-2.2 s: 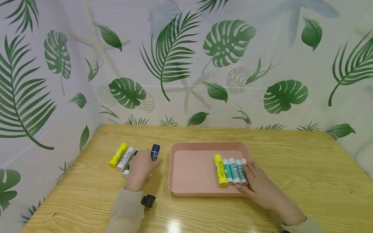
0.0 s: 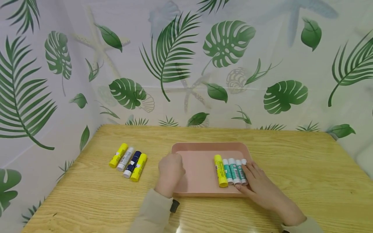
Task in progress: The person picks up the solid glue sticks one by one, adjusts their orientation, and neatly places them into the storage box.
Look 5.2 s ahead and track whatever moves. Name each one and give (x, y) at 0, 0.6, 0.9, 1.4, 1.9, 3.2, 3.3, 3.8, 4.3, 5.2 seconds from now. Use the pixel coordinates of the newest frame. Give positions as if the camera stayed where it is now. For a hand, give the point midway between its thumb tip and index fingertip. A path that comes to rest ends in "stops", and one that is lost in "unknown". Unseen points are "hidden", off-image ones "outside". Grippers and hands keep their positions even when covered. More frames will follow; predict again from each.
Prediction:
yellow glue stick: (139, 168) (139, 168) (139, 168) (139, 168) (139, 168) (139, 168) hidden hidden hidden (153, 168)
left hand: (187, 164) (187, 163) (187, 166) (187, 164) (186, 163) (170, 141) (167, 142) (162, 153) (160, 157) (162, 162)

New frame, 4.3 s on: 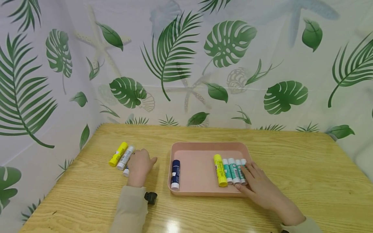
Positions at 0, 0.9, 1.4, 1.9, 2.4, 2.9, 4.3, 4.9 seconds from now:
yellow glue stick: hidden (153, 166) (154, 165) (156, 152) (165, 143) (179, 150) (184, 166) (185, 170)
left hand: (160, 156) (162, 162) (163, 163) (165, 150) (173, 141) (185, 148) (190, 161) (190, 166)

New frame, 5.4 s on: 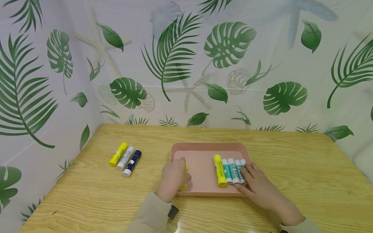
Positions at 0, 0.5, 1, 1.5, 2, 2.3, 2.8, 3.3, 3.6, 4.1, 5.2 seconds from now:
navy glue stick with white base: (132, 163) (132, 163) (132, 163) (132, 163) (132, 163) (132, 163) (132, 163) (133, 160) (134, 158) (135, 160) (144, 164)
left hand: (191, 168) (191, 168) (191, 167) (191, 162) (198, 150) (194, 150) (176, 151) (160, 152) (153, 156) (149, 159) (155, 158)

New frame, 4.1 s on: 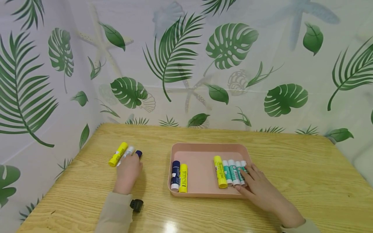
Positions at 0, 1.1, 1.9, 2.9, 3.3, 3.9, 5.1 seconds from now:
navy glue stick with white base: (135, 160) (144, 164) (163, 170) (165, 159) (174, 157) (189, 158) (193, 176)
left hand: (149, 159) (155, 158) (173, 163) (175, 151) (183, 148) (197, 149) (201, 162)

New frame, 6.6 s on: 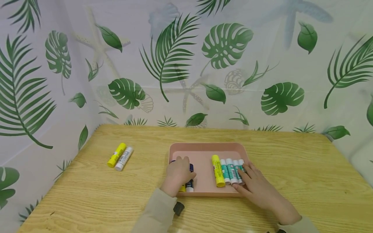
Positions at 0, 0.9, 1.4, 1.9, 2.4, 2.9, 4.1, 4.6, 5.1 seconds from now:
left hand: (197, 165) (199, 149) (192, 150) (181, 149) (170, 147) (156, 144) (149, 150) (149, 152) (146, 153)

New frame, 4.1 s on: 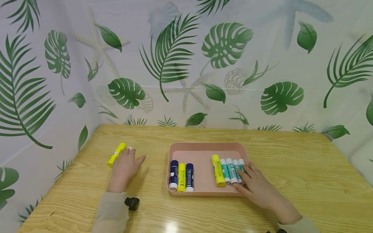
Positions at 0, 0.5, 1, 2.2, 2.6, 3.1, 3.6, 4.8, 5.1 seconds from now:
white glue stick: (126, 154) (126, 154) (126, 154) (133, 158) (139, 159) (147, 162) (152, 163) (148, 167) (147, 160)
left hand: (149, 150) (149, 152) (146, 153) (148, 155) (148, 156) (157, 161) (161, 163) (158, 165) (157, 158)

